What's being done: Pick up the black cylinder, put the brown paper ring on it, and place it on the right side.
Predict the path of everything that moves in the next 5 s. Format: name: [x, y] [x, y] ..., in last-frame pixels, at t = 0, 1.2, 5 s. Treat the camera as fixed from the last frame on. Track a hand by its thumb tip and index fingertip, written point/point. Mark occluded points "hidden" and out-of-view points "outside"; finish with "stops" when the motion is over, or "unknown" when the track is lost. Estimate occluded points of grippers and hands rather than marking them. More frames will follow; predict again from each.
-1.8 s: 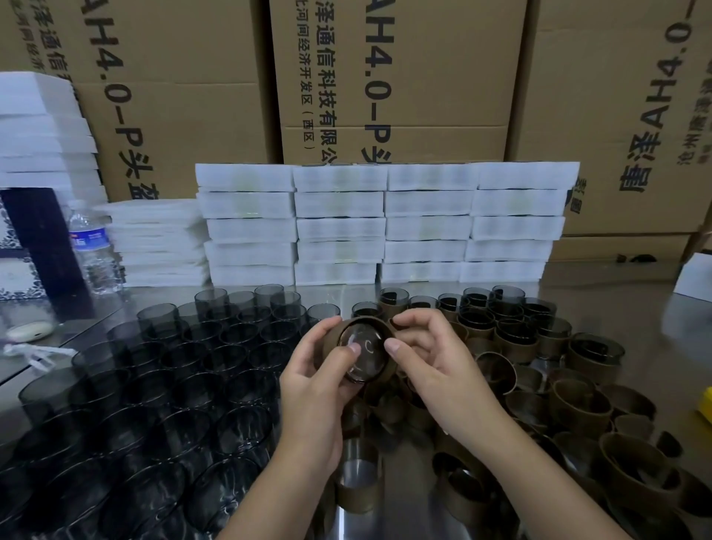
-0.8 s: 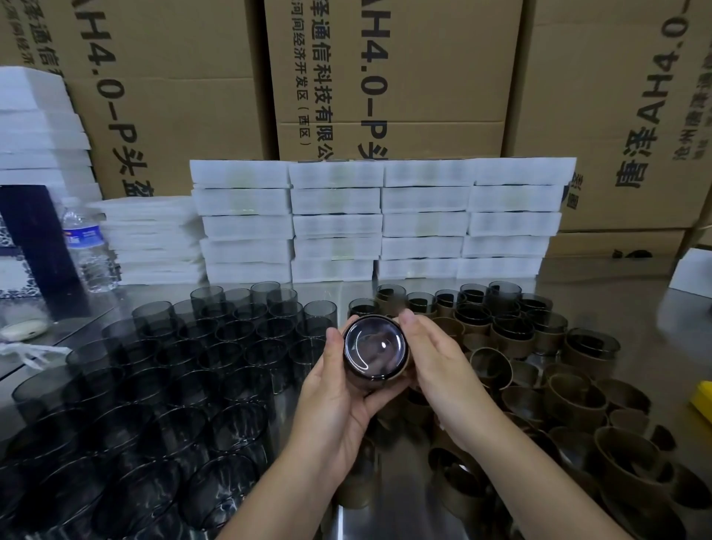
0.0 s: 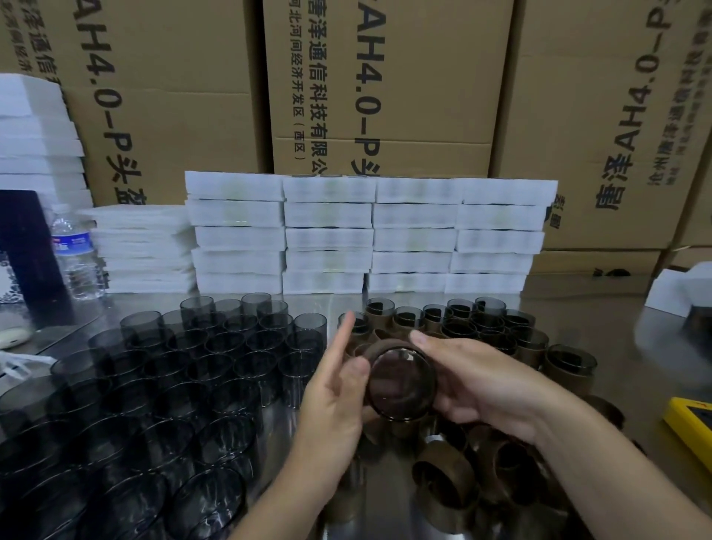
smoky black glass cylinder: [399, 383] [497, 304] [502, 306]
brown paper ring: [389, 350] [497, 316] [502, 318]
left hand: [358, 342]/[354, 310] [379, 376]/[397, 380] unknown
right hand: [405, 337]/[394, 375] [494, 307]/[509, 294] unknown

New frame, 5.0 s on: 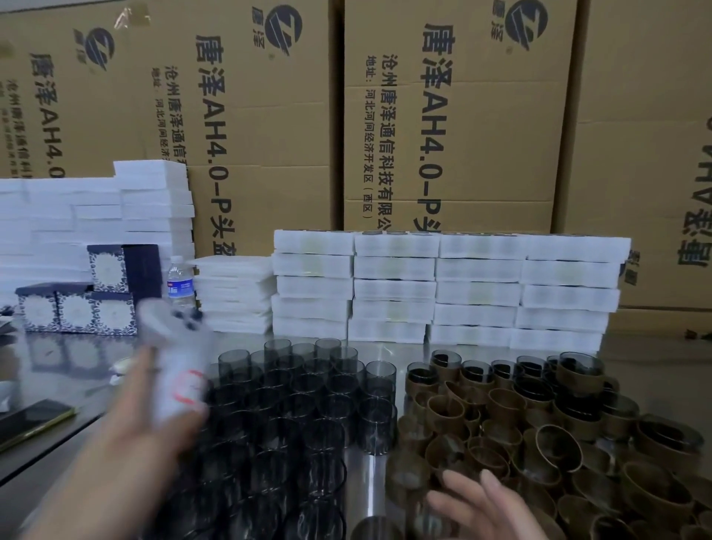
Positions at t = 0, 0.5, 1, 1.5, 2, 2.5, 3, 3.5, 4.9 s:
smoky black glass cylinder: [376, 423] [376, 423] [402, 396] [444, 353] [453, 395] [454, 401] [456, 414] [449, 414] [479, 419]
brown paper ring: [555, 449] [555, 449] [555, 449] [555, 449] [555, 449] [549, 447] [548, 448] [539, 393] [487, 406]

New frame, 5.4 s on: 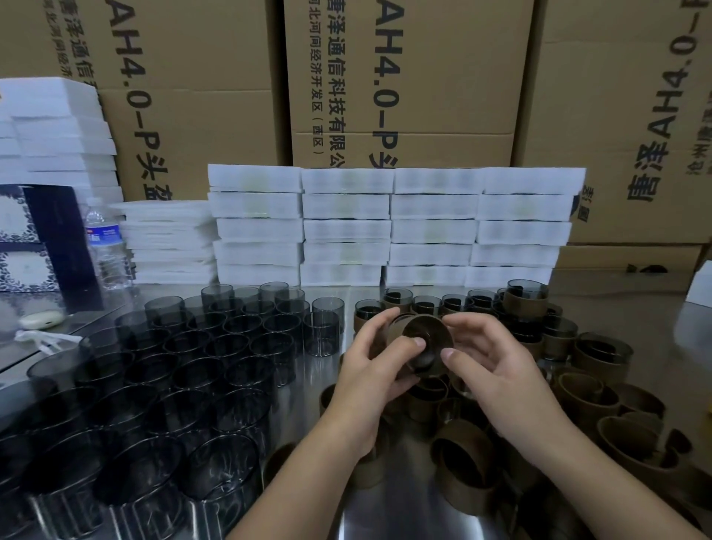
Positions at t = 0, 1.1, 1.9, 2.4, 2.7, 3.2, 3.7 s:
smoky black glass cylinder: [414, 340] [426, 352] [421, 354] [417, 353] [425, 350] [421, 352] [519, 299]
brown paper ring: [428, 328] [424, 333] [421, 322] [417, 321] [420, 383] [411, 324] [512, 305]
left hand: [425, 349]/[413, 311] [430, 357]/[426, 319] [393, 303]/[444, 330] [375, 294]/[429, 326] [391, 304]/[430, 329] [390, 308]/[425, 323] [385, 321]/[388, 319]
right hand: [439, 354]/[439, 323] [450, 348]/[442, 330] [454, 333]/[425, 333] [452, 340]/[426, 332] [461, 327]/[425, 321] [450, 327]/[411, 341] [515, 299]/[527, 309]

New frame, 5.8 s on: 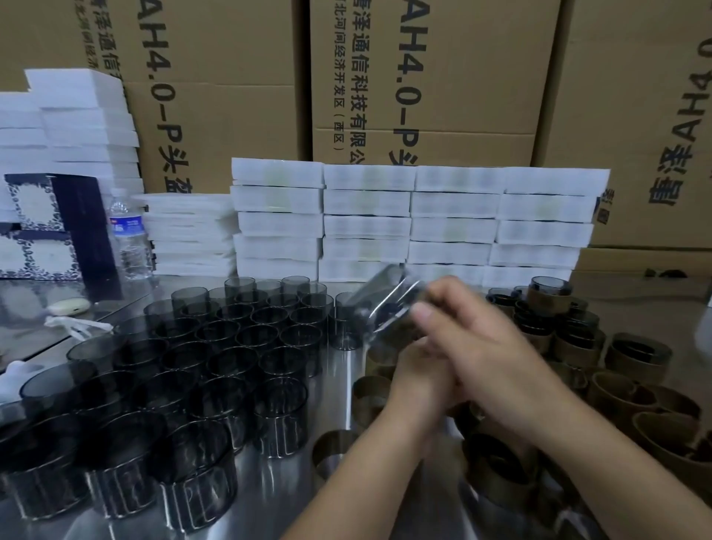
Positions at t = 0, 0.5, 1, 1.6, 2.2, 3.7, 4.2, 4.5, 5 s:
smoky black glass cylinder: [385, 304] [445, 318] [396, 322] [379, 330] [389, 326] [428, 334] [434, 339] [436, 343] [432, 354]
brown paper ring: [459, 386] [459, 386] [459, 386] [454, 386] [474, 329] [440, 316] [437, 314] [436, 315] [434, 327]
right hand: [401, 306]/[405, 323] [472, 312]/[449, 318] [446, 378]/[450, 342] [440, 393]/[452, 391] [489, 309]/[486, 330] [442, 336]/[439, 306] [453, 325]/[454, 304] [467, 310]/[434, 322] [457, 322]/[437, 333]

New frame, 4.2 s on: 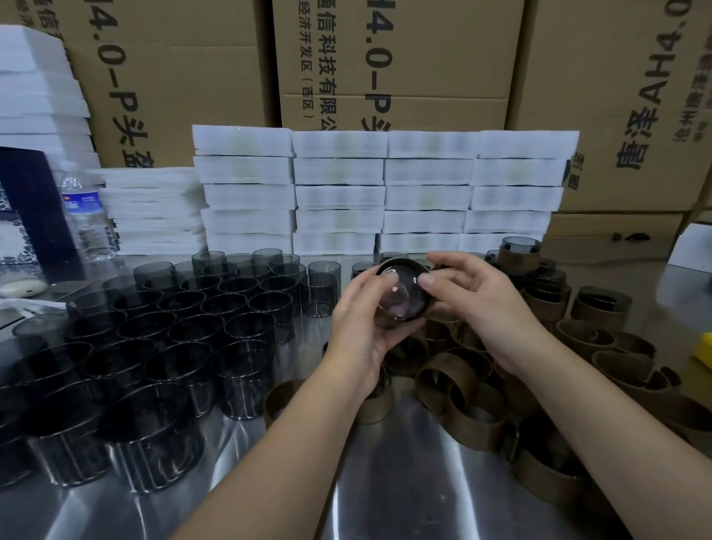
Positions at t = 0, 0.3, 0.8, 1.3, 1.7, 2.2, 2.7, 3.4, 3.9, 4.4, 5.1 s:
smoky black glass cylinder: [400, 292] [402, 294] [400, 306] [406, 305] [406, 307] [414, 297] [575, 285] [558, 286] [546, 286] [536, 294] [531, 301]
brown paper ring: [403, 265] [401, 265] [399, 278] [400, 278] [400, 279] [416, 280] [569, 299] [552, 300] [541, 301] [531, 309] [527, 315]
left hand: [407, 278]/[399, 272] [379, 258]/[410, 272] [368, 257]/[414, 280] [368, 263]/[410, 281] [369, 265]/[411, 283] [350, 258]/[390, 269] [338, 266]/[379, 271] [391, 289]/[407, 291] [392, 291]/[409, 291] [391, 293]/[409, 291] [387, 287]/[406, 284]
right hand: [419, 276]/[421, 257] [431, 257]/[402, 276] [421, 269]/[405, 286] [424, 262]/[407, 288] [418, 265]/[405, 288] [435, 283]/[428, 289] [563, 288]/[572, 284] [571, 306]/[557, 287] [564, 304]/[542, 280] [552, 310]/[521, 282] [403, 247]/[388, 234]

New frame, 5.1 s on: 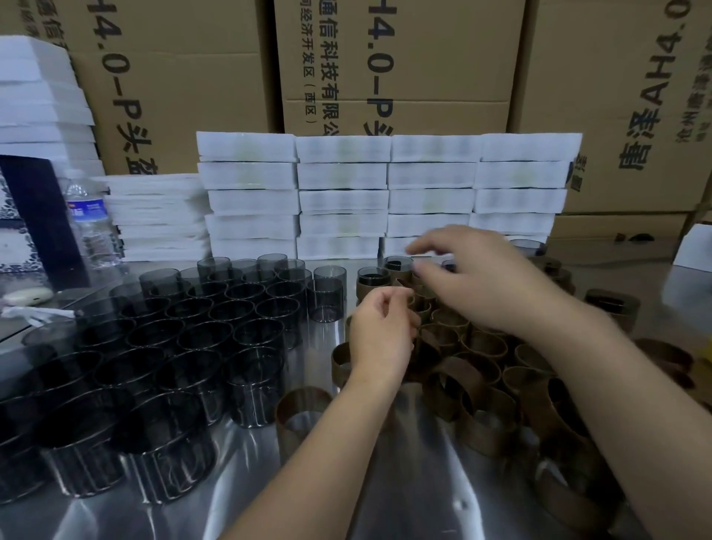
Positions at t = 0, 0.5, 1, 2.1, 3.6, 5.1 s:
smoky black glass cylinder: [255, 386] [249, 386] [412, 264] [358, 294] [428, 302] [422, 282]
brown paper ring: [454, 386] [454, 386] [454, 386] [453, 379] [443, 319] [415, 312]
right hand: [413, 253]/[396, 240] [245, 374]/[248, 356] [437, 253]/[436, 276] [428, 357]/[436, 357] [434, 274]/[439, 273] [448, 258]/[419, 276]

